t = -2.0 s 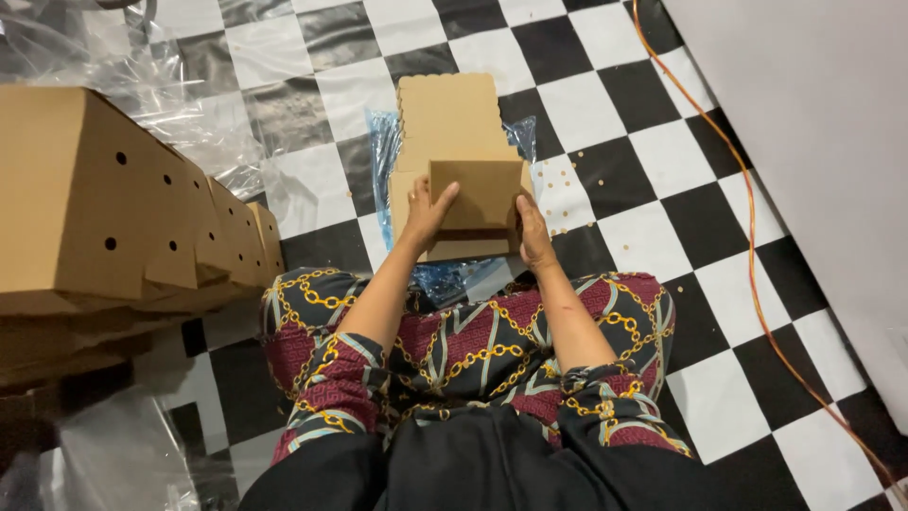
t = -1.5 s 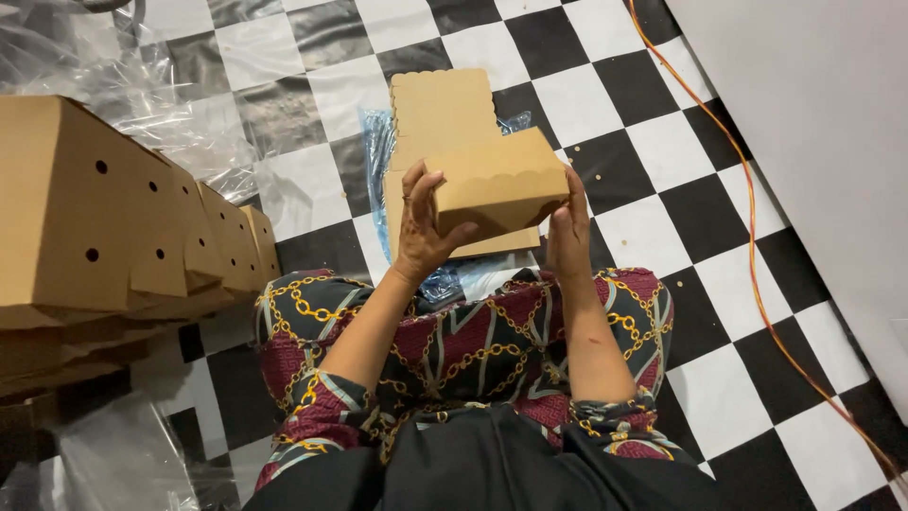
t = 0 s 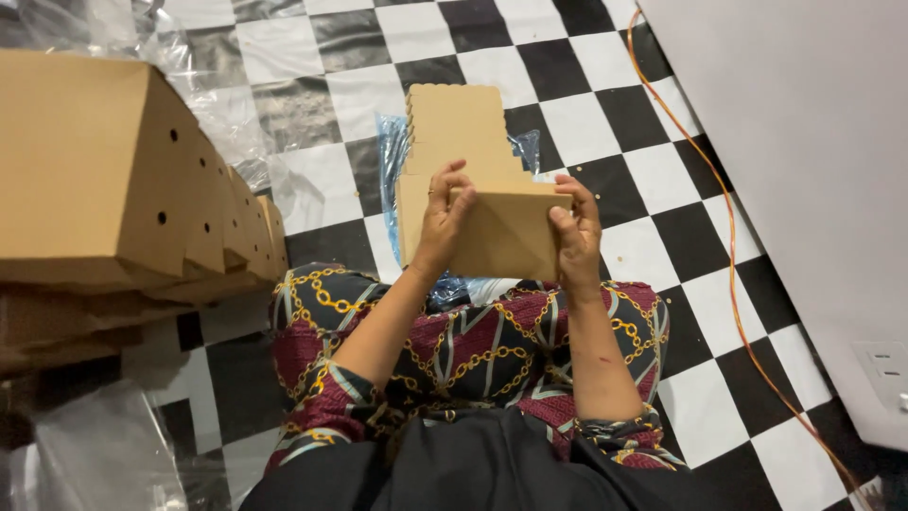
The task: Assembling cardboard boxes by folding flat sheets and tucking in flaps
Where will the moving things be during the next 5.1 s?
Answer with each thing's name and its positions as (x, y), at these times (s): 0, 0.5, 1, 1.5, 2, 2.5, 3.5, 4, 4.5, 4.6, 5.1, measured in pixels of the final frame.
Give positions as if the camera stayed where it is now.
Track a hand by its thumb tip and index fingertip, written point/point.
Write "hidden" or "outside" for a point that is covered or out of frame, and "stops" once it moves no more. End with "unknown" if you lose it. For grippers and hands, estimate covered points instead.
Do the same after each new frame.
folded brown cardboard box: (508, 231) (494, 192) (371, 274) (173, 401) outside (111, 428) (112, 411) stops
die-cut brown cardboard sheet: (460, 168) (460, 168) (460, 168) (460, 168) (460, 168) (460, 168) (460, 168) (474, 173) (497, 138) (494, 144) (481, 168)
clear plastic bag: (102, 454) (102, 454) (102, 454) (102, 454) outside outside outside hidden hidden hidden hidden
left hand: (474, 192)/(472, 184) (456, 184)/(439, 159) (358, 332)/(314, 300) (186, 419)/(176, 425) outside (102, 464)/(109, 465) (347, 282)/(348, 262) (419, 238)/(414, 241) (425, 179)/(430, 184) (427, 178)/(431, 184) (449, 223)/(447, 218)
right hand: (557, 207)/(561, 188) (527, 218)/(545, 190) (454, 268)/(443, 227) (424, 300)/(404, 285) (469, 269)/(455, 261) (491, 246)/(479, 237) (545, 226)/(546, 222) (543, 229)/(548, 219) (550, 219)/(555, 219) (555, 216)/(560, 213) (541, 229)/(544, 207)

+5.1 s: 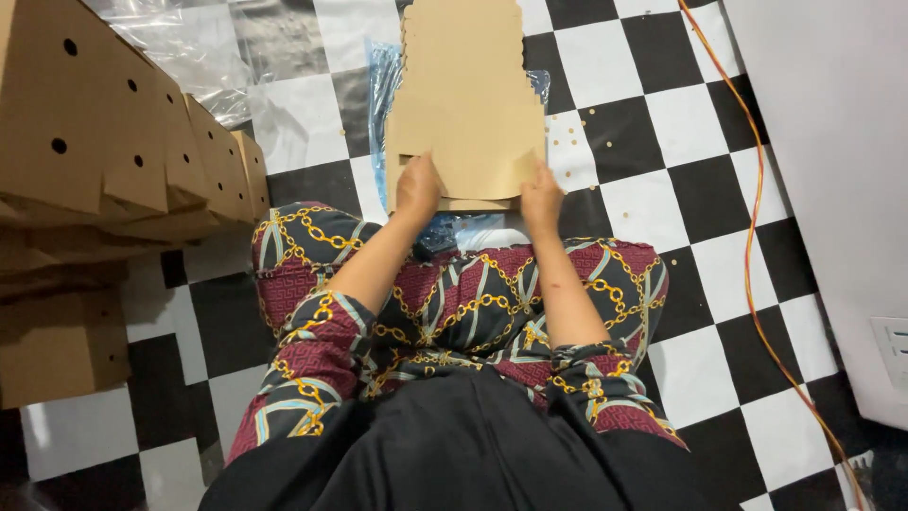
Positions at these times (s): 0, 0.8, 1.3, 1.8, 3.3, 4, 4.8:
left hand: (430, 168)/(429, 162) (475, 222)/(462, 172) (465, 199)/(466, 183) (462, 182)/(455, 173) (478, 197)/(474, 160) (455, 164)/(441, 176) (479, 218)/(461, 153)
right hand: (529, 179)/(534, 153) (502, 188)/(491, 174) (524, 174)/(507, 166) (514, 177)/(519, 174) (485, 177)/(520, 152) (502, 171)/(509, 166) (484, 182)/(514, 154)

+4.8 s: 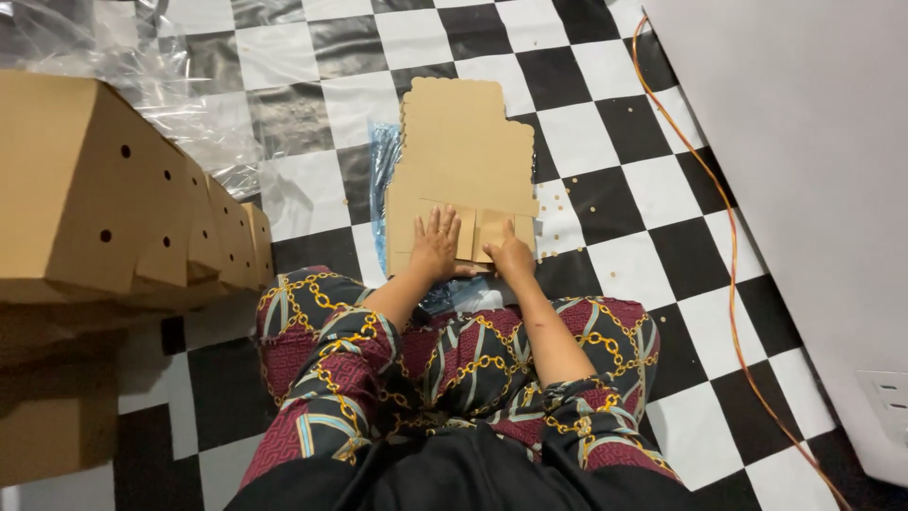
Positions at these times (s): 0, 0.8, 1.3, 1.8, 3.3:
left hand: (475, 279)/(458, 219) (442, 239)/(451, 230) (455, 218)/(442, 213) (473, 227)/(485, 207) (466, 248)/(474, 229)
right hand: (480, 246)/(506, 220) (517, 239)/(508, 220) (499, 229)/(510, 228) (501, 228)/(531, 218) (491, 239)/(491, 232)

